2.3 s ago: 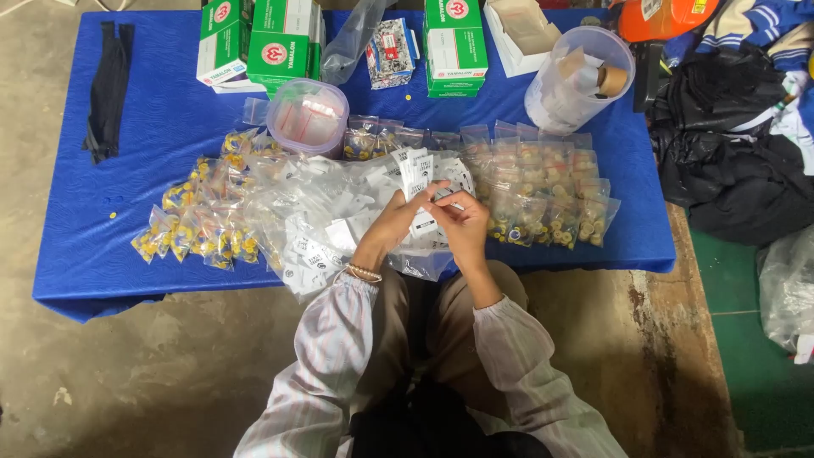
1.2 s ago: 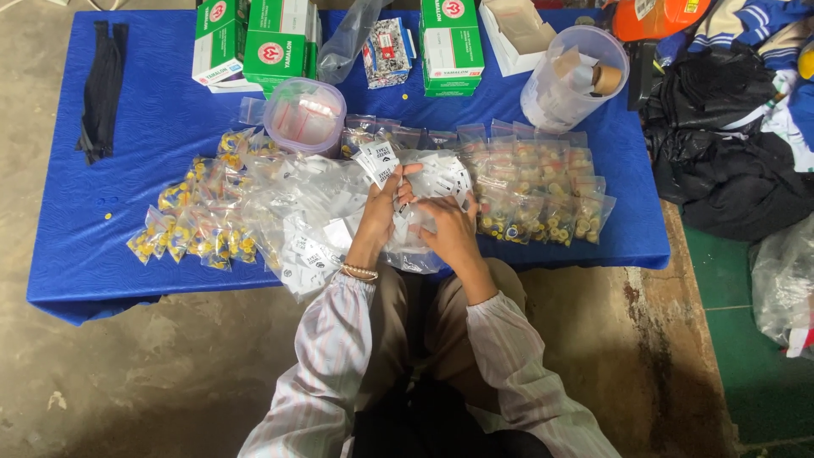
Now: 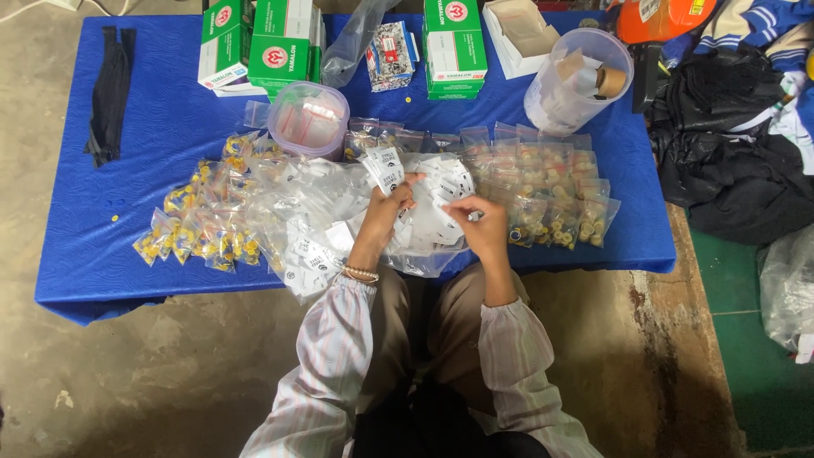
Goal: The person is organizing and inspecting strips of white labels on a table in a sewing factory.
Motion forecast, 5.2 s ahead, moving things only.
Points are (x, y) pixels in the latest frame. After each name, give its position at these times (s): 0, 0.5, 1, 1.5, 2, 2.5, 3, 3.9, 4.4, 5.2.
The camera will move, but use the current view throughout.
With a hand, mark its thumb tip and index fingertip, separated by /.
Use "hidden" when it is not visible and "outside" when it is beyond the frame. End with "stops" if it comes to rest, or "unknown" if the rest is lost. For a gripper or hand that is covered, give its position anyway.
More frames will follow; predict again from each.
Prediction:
stack of white labels: (387, 174) (413, 183) (410, 181) (406, 179) (396, 173) (383, 172) (379, 176) (377, 174) (377, 174) (388, 173)
white printed label: (445, 200) (451, 198) (452, 198) (474, 185) (425, 187) (414, 199) hidden hidden hidden hidden
white printed label: hidden hidden hidden hidden hidden hidden hidden hidden (451, 189) (465, 171)
left hand: (410, 178)/(421, 177) (443, 207)/(437, 201) (443, 209)/(434, 198) (446, 194)/(443, 182) (429, 169)/(424, 174) (407, 172)/(418, 160) (393, 164)/(411, 161) (394, 166)/(413, 171) (394, 167)/(413, 173) (418, 180)/(414, 189)
right hand: (445, 213)/(447, 206) (447, 204)/(455, 188) (451, 209)/(461, 180) (467, 189)/(479, 188) (420, 209)/(430, 196) (430, 202)/(436, 186) (425, 211)/(423, 203) (432, 230)/(432, 220) (459, 204)/(452, 195) (467, 178)/(476, 181)

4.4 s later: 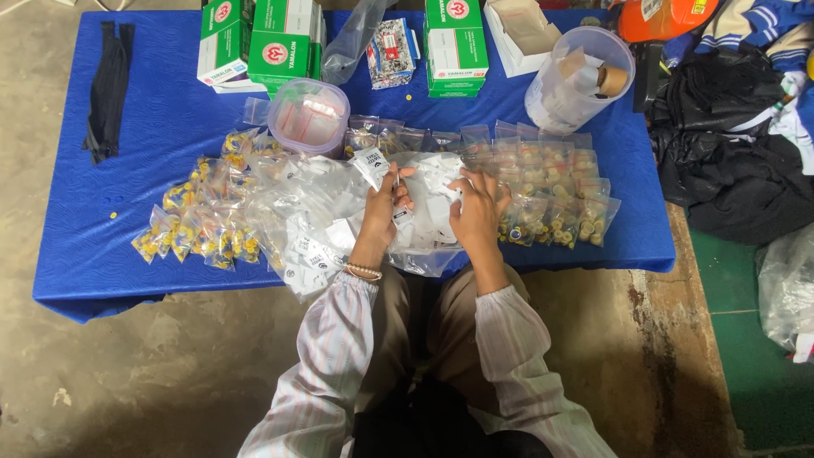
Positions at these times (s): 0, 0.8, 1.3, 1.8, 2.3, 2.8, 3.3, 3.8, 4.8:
stack of white labels: (376, 173) (388, 172) (402, 176) (396, 170) (385, 170) (377, 170) (400, 172) (399, 172) (409, 181)
white printed label: (450, 188) (465, 171) (433, 186) (428, 186) hidden hidden hidden hidden hidden
white printed label: hidden hidden hidden hidden hidden (450, 209) (427, 194) (433, 191) (414, 213)
left hand: (394, 166)/(413, 172) (418, 179)/(414, 188) (439, 183)/(421, 187) (421, 158)/(418, 170) (410, 165)/(419, 168) (396, 168)/(410, 163) (437, 170)/(426, 176) (423, 170)/(421, 177) (422, 176)/(418, 189)
right hand: (458, 204)/(452, 194) (467, 177)/(476, 180) (435, 188)/(436, 182) (433, 188)/(438, 188) (437, 189)/(441, 184) (436, 212)/(433, 210) (433, 195)/(440, 185) (446, 188)/(451, 170) (435, 192)/(438, 171)

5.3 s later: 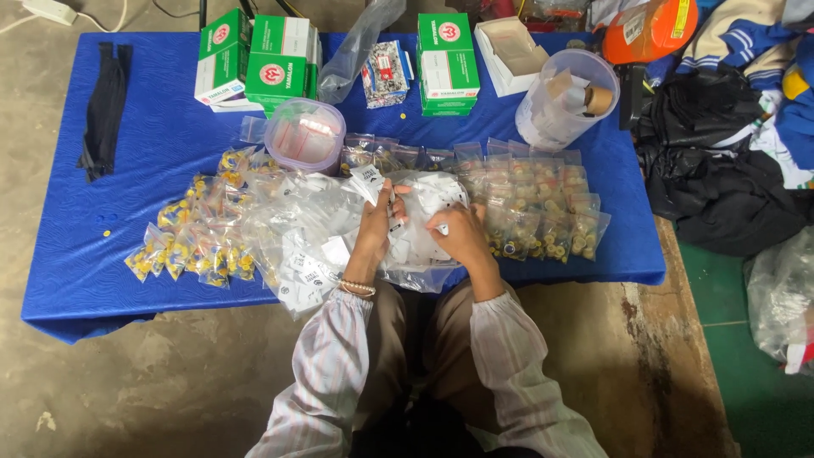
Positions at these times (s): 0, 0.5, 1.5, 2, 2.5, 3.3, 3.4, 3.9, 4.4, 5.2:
stack of white labels: (374, 190) (390, 189) (403, 198) (379, 185) (376, 189) (380, 188) (383, 190) (382, 188) (391, 189) (371, 186)
white printed label: (441, 229) (436, 211) (413, 235) hidden hidden hidden hidden hidden hidden hidden
white printed label: hidden hidden hidden hidden hidden (455, 222) (443, 223) (417, 203) hidden hidden
left hand: (387, 182)/(408, 192) (411, 186)/(422, 199) (425, 190)/(413, 212) (401, 182)/(414, 189) (392, 182)/(412, 195) (400, 187)/(414, 199) (407, 188)/(420, 201) (425, 193)/(410, 187) (411, 187)/(420, 195) (391, 186)/(407, 181)
right hand: (431, 229)/(428, 230) (438, 210)/(441, 204) (418, 224)/(413, 211) (439, 238)/(432, 227) (430, 252)/(433, 239) (447, 219)/(445, 218) (443, 215)/(439, 218) (420, 219)/(423, 210) (439, 209)/(441, 203) (425, 243)/(429, 237)

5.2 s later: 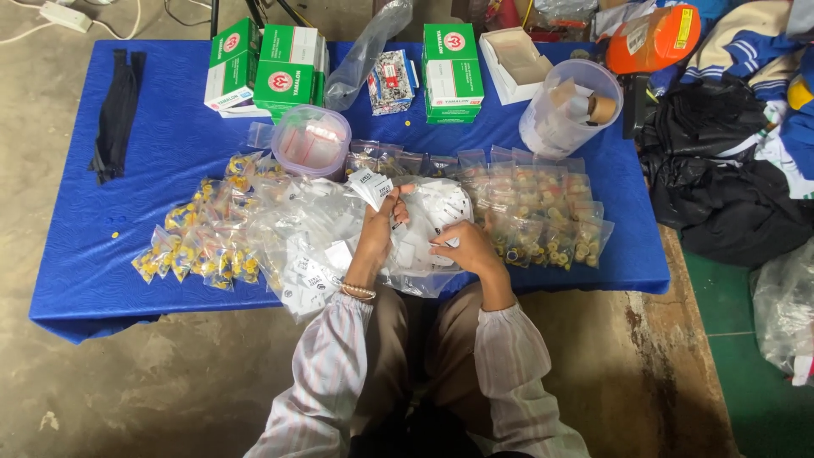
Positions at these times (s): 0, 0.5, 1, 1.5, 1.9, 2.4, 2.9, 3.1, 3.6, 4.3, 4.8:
stack of white labels: (375, 192) (388, 196) (412, 206) (409, 211) (385, 194) (384, 195) (414, 209) (413, 216) (412, 214) (383, 199) (391, 198)
white printed label: (445, 244) (449, 226) (426, 239) hidden hidden hidden hidden hidden hidden hidden hidden
white printed label: hidden hidden hidden hidden hidden (449, 232) (445, 223) (426, 241) (421, 240) hidden hidden
white printed label: hidden hidden hidden hidden hidden hidden hidden hidden hidden (441, 222) (422, 228)
left hand: (395, 192)/(410, 188) (410, 195)/(422, 202) (423, 207)/(416, 220) (435, 219)/(427, 220) (399, 195)/(411, 202) (406, 195)/(418, 201) (440, 216)/(429, 224) (414, 191)/(439, 225) (436, 214)/(429, 219) (402, 197)/(418, 200) (425, 199)/(418, 203)
right hand: (428, 249)/(432, 243) (449, 212)/(450, 214) (426, 226)/(429, 221) (452, 206)/(443, 198) (436, 259)/(435, 241) (453, 226)/(439, 216) (447, 219)/(456, 196) (439, 227)/(450, 207) (436, 218)/(438, 205) (443, 226)/(444, 216) (427, 235)/(431, 216)

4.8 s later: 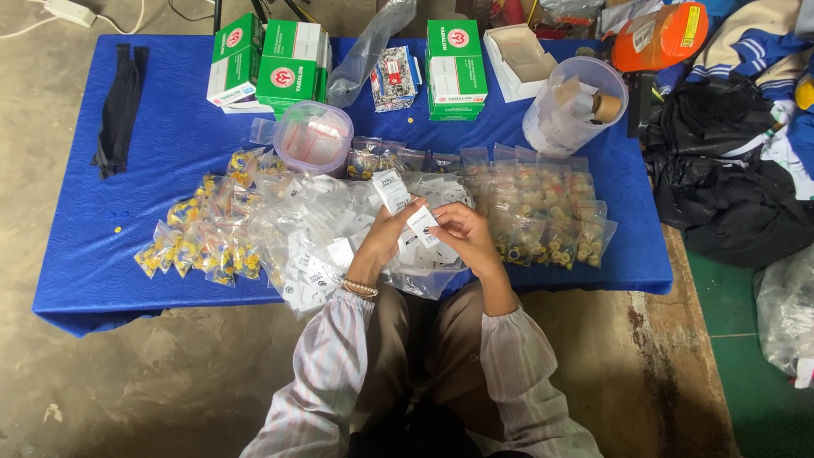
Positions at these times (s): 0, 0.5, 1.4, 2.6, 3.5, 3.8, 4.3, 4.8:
stack of white labels: (393, 195) (409, 206) (392, 193) (415, 209) (392, 194) (389, 195) (416, 202) (390, 194)
white printed label: hidden hidden hidden hidden hidden (447, 228) (418, 244) hidden
left hand: (427, 196)/(421, 200) (424, 194)/(440, 223) (408, 191)/(427, 197) (429, 195)/(413, 214) (412, 191)/(406, 206) (406, 190)/(419, 204) (434, 199)/(440, 225) (421, 197)/(425, 199)
right hand: (429, 232)/(434, 213) (434, 227)/(437, 214) (440, 251)/(443, 241) (437, 230)/(424, 226) (437, 245)/(439, 241) (443, 227)/(439, 219) (429, 227)/(428, 221) (442, 242)/(439, 226)

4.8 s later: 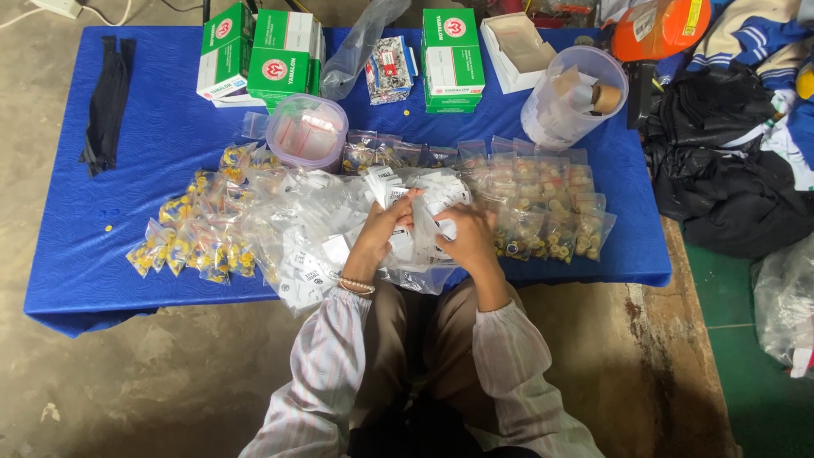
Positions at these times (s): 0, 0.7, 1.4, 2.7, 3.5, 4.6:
stack of white labels: (385, 190) (384, 191) (392, 193) (393, 193) (396, 194) (403, 193)
white printed label: (445, 229) (451, 238) (438, 194) hidden hidden hidden
left hand: (417, 192)/(422, 194) (405, 191)/(418, 196) (404, 195)/(406, 209) (408, 197)/(417, 204) (411, 198)/(408, 206) (435, 206)/(423, 201)
right hand: (440, 237)/(436, 221) (452, 207)/(453, 205) (447, 209)/(450, 204) (449, 256)/(459, 216) (448, 251)/(450, 237) (449, 210)/(451, 200)

